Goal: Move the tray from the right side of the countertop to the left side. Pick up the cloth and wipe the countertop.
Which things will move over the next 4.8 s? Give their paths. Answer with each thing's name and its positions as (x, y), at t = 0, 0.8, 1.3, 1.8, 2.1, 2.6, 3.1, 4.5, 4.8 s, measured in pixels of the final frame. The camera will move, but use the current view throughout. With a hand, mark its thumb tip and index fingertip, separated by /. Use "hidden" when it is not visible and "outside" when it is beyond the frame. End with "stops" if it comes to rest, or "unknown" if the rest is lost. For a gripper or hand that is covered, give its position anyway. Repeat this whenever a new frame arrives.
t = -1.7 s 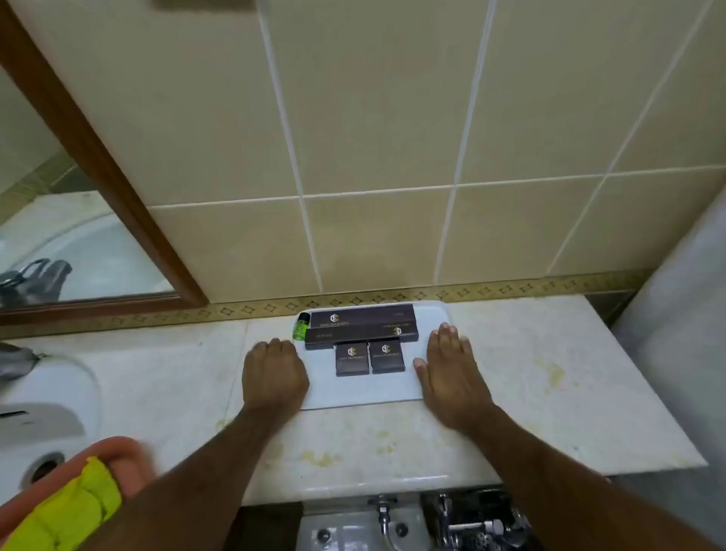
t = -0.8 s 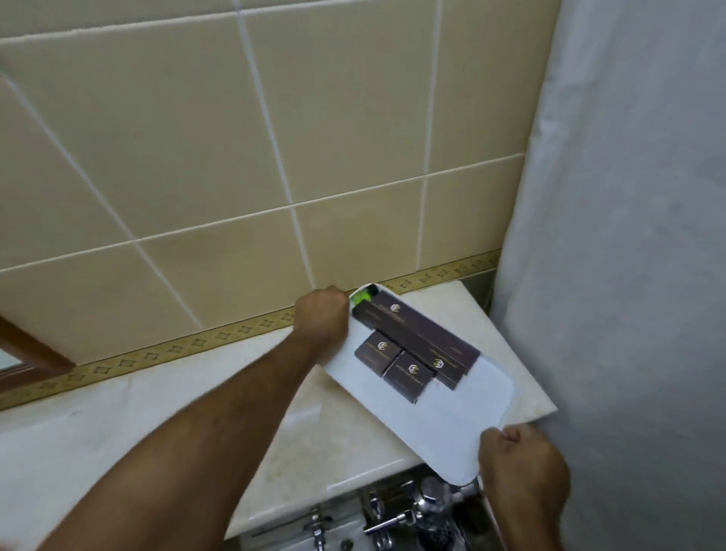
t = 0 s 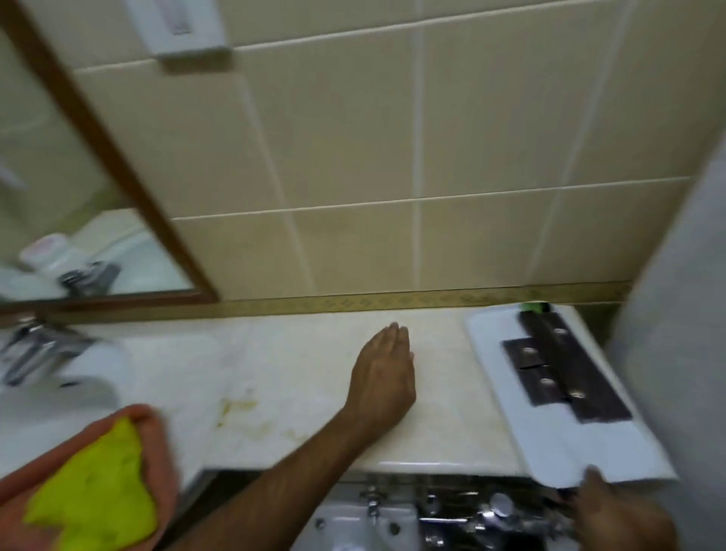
white tray with toiletries: (561, 392) hidden hidden (544, 390) stops
yellow cleaning cloth: (96, 491) (49, 510) outside (103, 393) (201, 411) (233, 376) (234, 392) (407, 393) (428, 367)
left hand: (404, 359)/(400, 337) (81, 473)/(21, 470) (63, 476)/(76, 439) (161, 334)/(165, 318) (182, 375)/(170, 357) (206, 377)/(198, 351) (206, 376)/(198, 350) (282, 394)/(277, 359) (283, 394)/(278, 360)
right hand: (564, 457)/(566, 477) (111, 507)/(133, 502) (59, 511)/(91, 444) (158, 386)/(192, 368) (240, 385)/(255, 369) (219, 374)/(241, 352) (220, 393)/(241, 364) (382, 402)/(389, 368) (406, 365)/(414, 340)

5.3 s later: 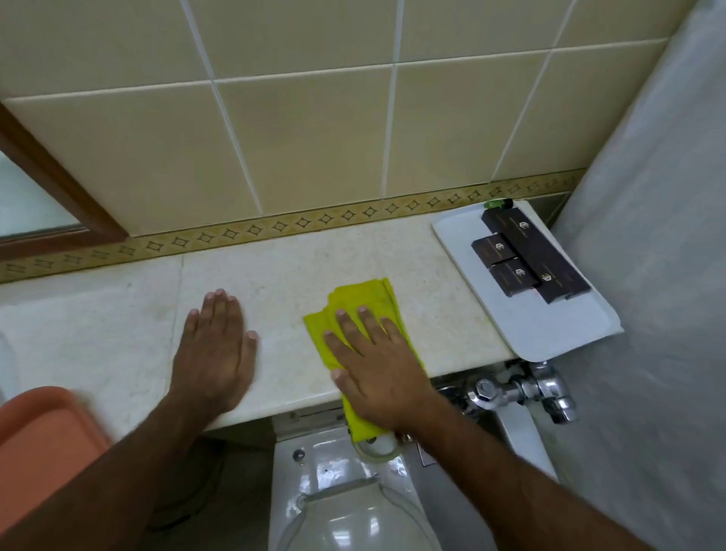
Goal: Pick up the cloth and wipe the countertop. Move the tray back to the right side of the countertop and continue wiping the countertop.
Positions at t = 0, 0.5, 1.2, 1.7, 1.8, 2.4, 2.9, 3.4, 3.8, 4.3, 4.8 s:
white tray with toiletries: (524, 278) (524, 278) (524, 278) (530, 282) (526, 282) (466, 288) (322, 274) stops
yellow cleaning cloth: (363, 352) (376, 355) (167, 388) (175, 368) (175, 368) (175, 368) (175, 368) (168, 383) (212, 400) (519, 159) (484, 274)
left hand: (251, 332)/(231, 298) (254, 328)/(233, 293) (127, 355)/(97, 339) (396, 255)/(362, 241) (439, 231)/(416, 228) (362, 268)/(363, 263) (227, 324)/(223, 334) (156, 358)/(150, 362) (174, 286)/(170, 306) (425, 248)/(391, 231) (413, 253)/(392, 230)
right hand: (340, 374)/(333, 337) (339, 369)/(350, 331) (168, 409)/(168, 367) (577, 333)/(602, 339) (585, 337)/(590, 354) (568, 316)/(573, 329) (402, 250)/(402, 249) (205, 448)/(193, 428) (258, 362)/(238, 345) (555, 182)/(522, 170) (445, 259)/(442, 239)

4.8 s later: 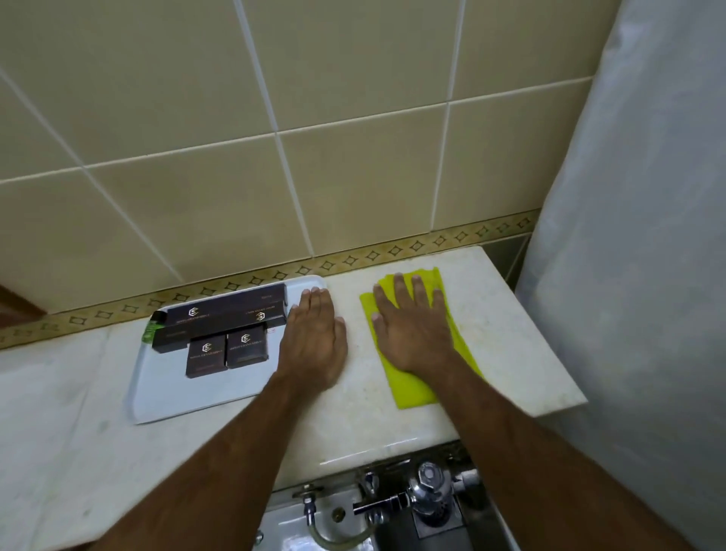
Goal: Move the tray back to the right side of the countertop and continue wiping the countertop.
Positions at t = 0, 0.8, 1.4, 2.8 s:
yellow cleaning cloth: (417, 336) (485, 379) (465, 389) outside
left hand: (336, 318)/(322, 290) (335, 318)/(323, 290) (334, 320)/(323, 291) outside
right hand: (376, 321)/(380, 295) (447, 354)/(467, 326) (439, 378)/(440, 338) (7, 466)/(55, 414)

